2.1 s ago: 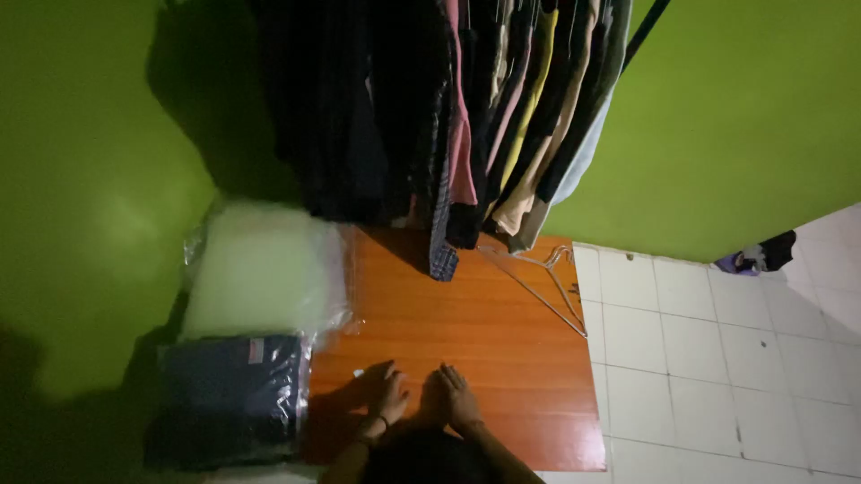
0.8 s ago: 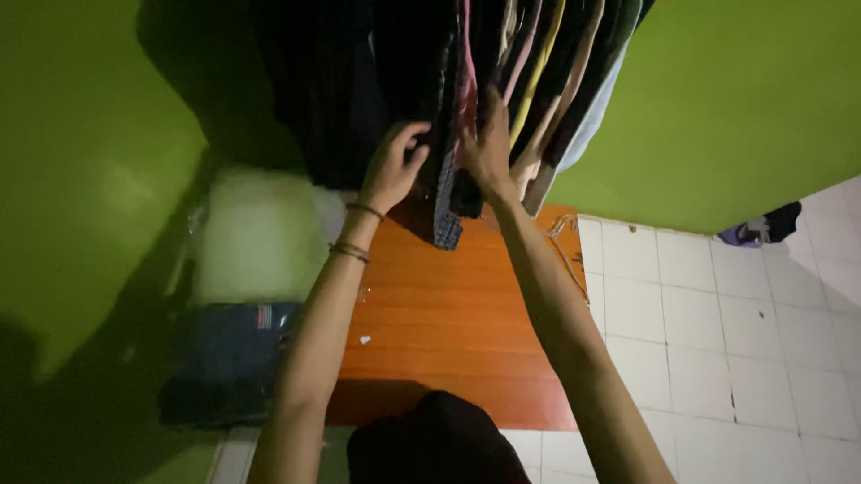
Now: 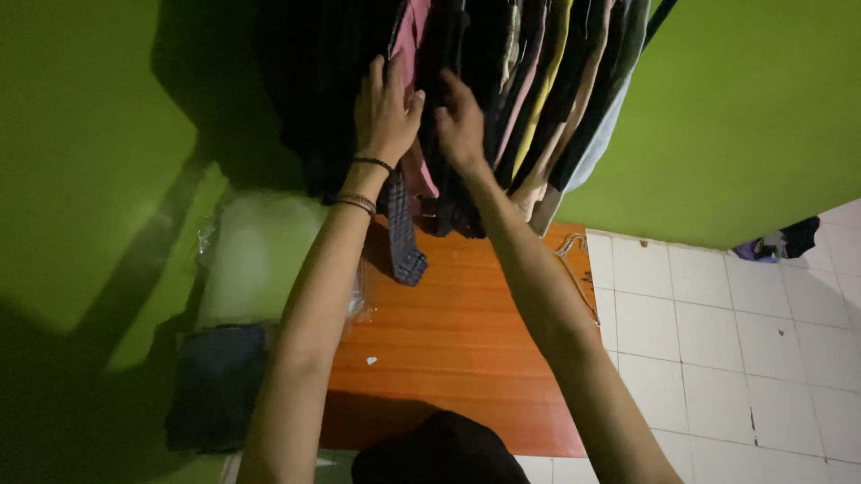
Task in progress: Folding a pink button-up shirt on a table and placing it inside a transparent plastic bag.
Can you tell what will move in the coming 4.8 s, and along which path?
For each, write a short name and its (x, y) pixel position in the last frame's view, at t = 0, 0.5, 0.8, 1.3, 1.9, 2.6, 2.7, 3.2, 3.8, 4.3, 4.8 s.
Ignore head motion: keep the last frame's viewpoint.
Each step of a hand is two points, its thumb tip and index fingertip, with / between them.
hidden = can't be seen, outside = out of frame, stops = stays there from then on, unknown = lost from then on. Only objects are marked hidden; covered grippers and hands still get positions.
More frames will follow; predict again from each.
pink button-up shirt: (414, 94) (430, 63) (432, 51) (442, 130) (435, 112) (409, 345) (417, 353) (401, 395) (388, 446) (397, 420) (427, 423)
white wire hanger: hidden hidden hidden hidden hidden (444, 257) (456, 255) (447, 354) (448, 419) (535, 406) (567, 321)
left hand: (419, 92)/(397, 54) (430, 128)/(442, 76) (443, 92)/(433, 52) (426, 27)/(419, 26) (409, 36)/(400, 8) (308, 378)/(303, 380) (330, 359)/(318, 371) (370, 374)/(374, 361) (358, 419)/(362, 407) (367, 381)/(369, 375) (420, 353)/(422, 325)
right hand: (441, 110)/(441, 77) (456, 95)/(475, 59) (455, 87)/(469, 58) (456, 95)/(476, 65) (466, 91)/(479, 64) (523, 272)/(546, 269) (536, 288)/(555, 288) (476, 408)/(488, 363) (478, 429)/(478, 425) (522, 403)/(512, 400) (581, 323)/(571, 326)

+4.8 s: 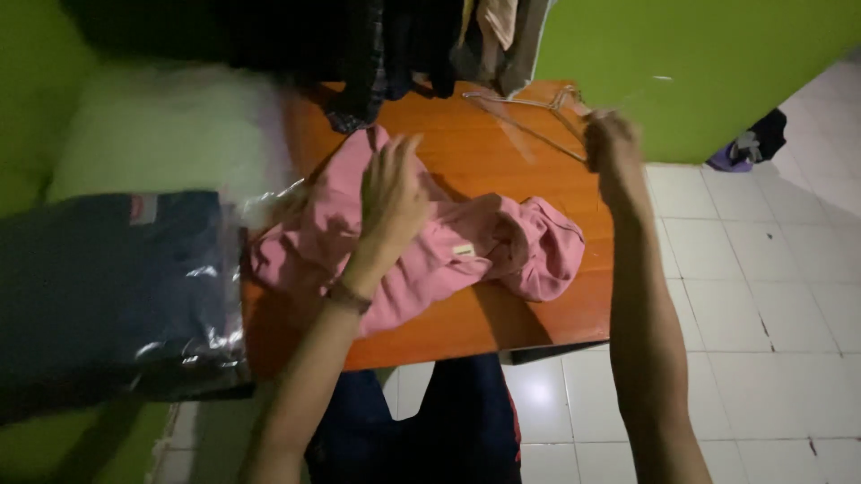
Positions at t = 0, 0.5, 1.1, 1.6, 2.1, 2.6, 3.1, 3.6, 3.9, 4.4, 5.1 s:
pink button-up shirt: (424, 249) (424, 249) (424, 249) (424, 249) (401, 243) (382, 230) (392, 235) (410, 236) (436, 248) (439, 262) (448, 268)
white wire hanger: (581, 124) (562, 118) (564, 135) (560, 139) hidden hidden hidden hidden hidden hidden hidden
left hand: (414, 183)/(414, 135) (499, 162)/(493, 115) (518, 143)/(521, 111) (504, 144)/(509, 107) (375, 211)/(372, 212) (387, 276)/(382, 263) (387, 275)/(388, 270) (394, 306)/(405, 262) (344, 277)/(343, 266) (339, 338)/(332, 308) (322, 339)/(314, 309)
right hand: (602, 111)/(589, 121) (541, 172)/(566, 139) (580, 169)/(591, 142) (570, 171)/(592, 139) (421, 245)/(417, 216) (414, 288)/(405, 221) (570, 224)/(569, 198) (554, 278)/(535, 257) (591, 260)/(577, 259) (648, 299)/(622, 280) (633, 277)/(621, 271)

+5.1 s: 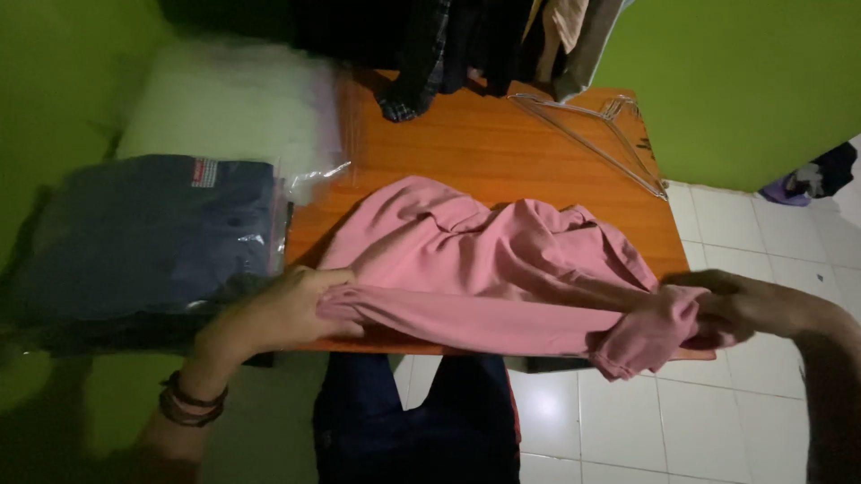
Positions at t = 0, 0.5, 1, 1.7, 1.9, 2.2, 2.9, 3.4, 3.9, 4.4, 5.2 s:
pink button-up shirt: (491, 269) (484, 279) (488, 68) (456, 146) (463, 137) (450, 189) (442, 206) (445, 232) (434, 233) (451, 222) (463, 243)
left hand: (365, 324)/(358, 294) (403, 266)/(407, 252) (360, 28)/(346, 31) (364, 151)/(379, 124) (344, 142)/(364, 127) (315, 251)/(331, 239) (326, 314)/(331, 300) (299, 336)/(320, 317) (300, 337)/(312, 319) (298, 325)/(311, 304) (310, 369)/(314, 351)
right hand: (672, 299)/(659, 292) (590, 281)/(574, 269) (604, 113)/(609, 112) (570, 161)/(569, 150) (626, 162)/(610, 142) (651, 239)/(631, 230) (646, 285)/(637, 304) (599, 369)/(600, 375) (583, 269)/(627, 252) (637, 230)/(644, 232) (610, 258)/(635, 242)

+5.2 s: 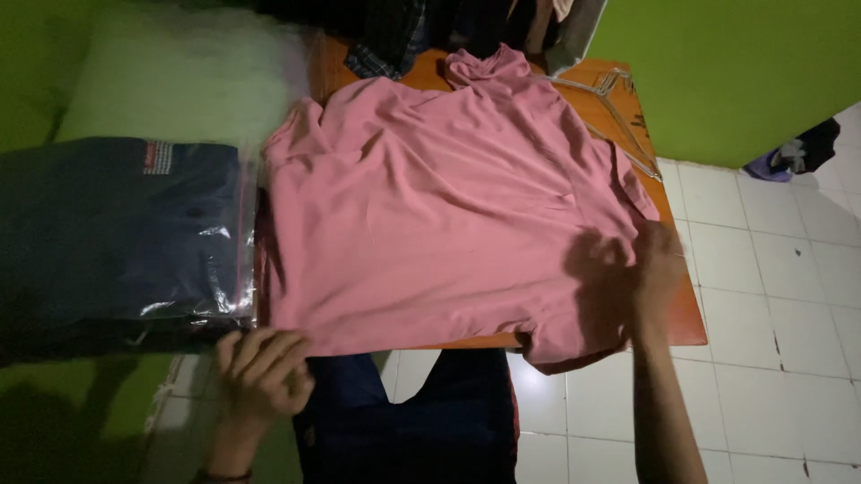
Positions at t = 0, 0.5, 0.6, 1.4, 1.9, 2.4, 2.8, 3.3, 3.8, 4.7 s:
pink button-up shirt: (457, 222) (453, 214) (454, 222) (440, 228) (450, 201) (469, 227) (473, 188) (473, 198) stops
left hand: (301, 359)/(304, 340) (370, 67)/(377, 53) (366, 82)/(371, 64) (353, 97)/(323, 89) (349, 22)/(337, 18) (361, 72)/(346, 26) (460, 155)/(438, 117) (424, 205)/(397, 166) (371, 243)/(340, 205) (343, 266)/(305, 227)
right hand: (613, 237)/(640, 221) (546, 131)/(565, 105) (545, 107)/(558, 83) (636, 7)/(637, 11) outside (629, 85)/(649, 70) (632, 173)/(656, 171) (649, 172)/(667, 172) (580, 247)/(610, 215) (589, 290)/(597, 256)

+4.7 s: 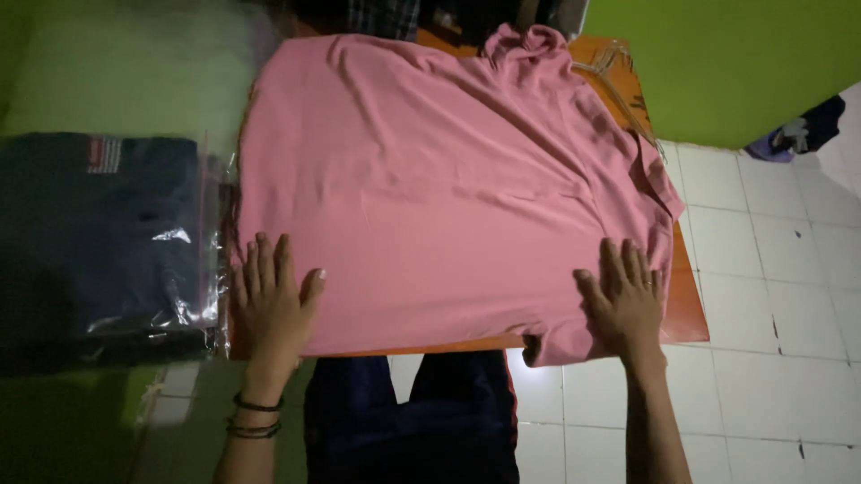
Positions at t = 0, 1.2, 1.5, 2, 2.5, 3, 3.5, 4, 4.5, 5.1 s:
pink button-up shirt: (451, 202) (446, 206) (446, 206) (446, 206) (453, 214) (461, 229) (455, 225) (456, 215) (455, 223) (453, 232)
left hand: (321, 272)/(280, 233) (370, 336)/(356, 282) (370, 366)/(353, 287) (349, 316)/(339, 283) (346, 56)/(343, 48) (356, 77)/(339, 69) (323, 55)/(322, 46) (319, 54)/(319, 52) (307, 72)/(308, 65) (298, 119)/(289, 114)
right hand: (578, 290)/(587, 254) (561, 300)/(581, 260) (558, 306)/(576, 264) (595, 292)/(623, 271) (544, 61)/(548, 25) (569, 29)/(571, 27) (554, 94)/(573, 65) (576, 34)/(582, 30) (584, 91)/(600, 91) (618, 104)/(628, 106)

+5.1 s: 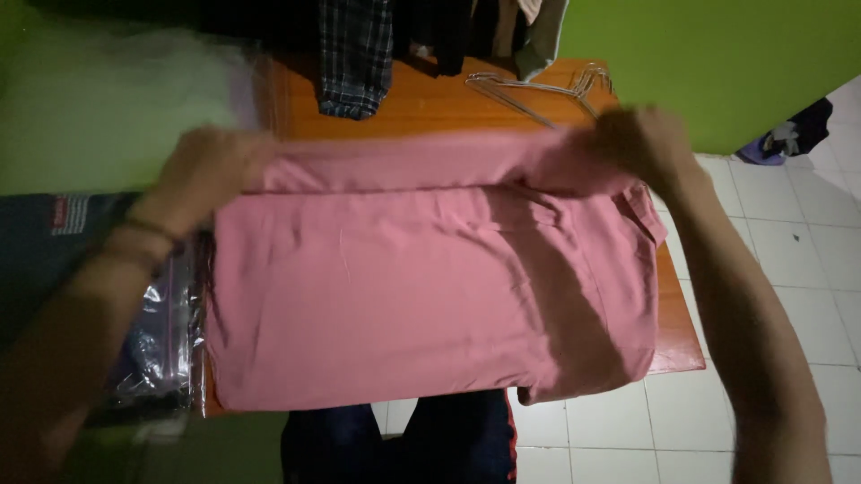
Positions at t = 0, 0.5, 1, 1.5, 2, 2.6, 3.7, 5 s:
pink button-up shirt: (437, 269) (442, 243) (431, 249) (426, 240) (428, 258) (427, 284) (426, 267) (428, 265)
left hand: (275, 162)/(266, 158) (277, 82)/(271, 89) (279, 74)/(276, 71) (283, 81)/(272, 82) (252, 126)/(245, 135) (278, 220)/(269, 211) (293, 150)/(274, 160) (403, 183)/(384, 145)
right hand: (599, 131)/(609, 133) (568, 65)/(567, 44) (569, 54)/(574, 52) (572, 48)/(585, 27) (609, 94)/(616, 90) (583, 211)/(589, 204) (583, 134)/(592, 141) (482, 192)/(480, 160)

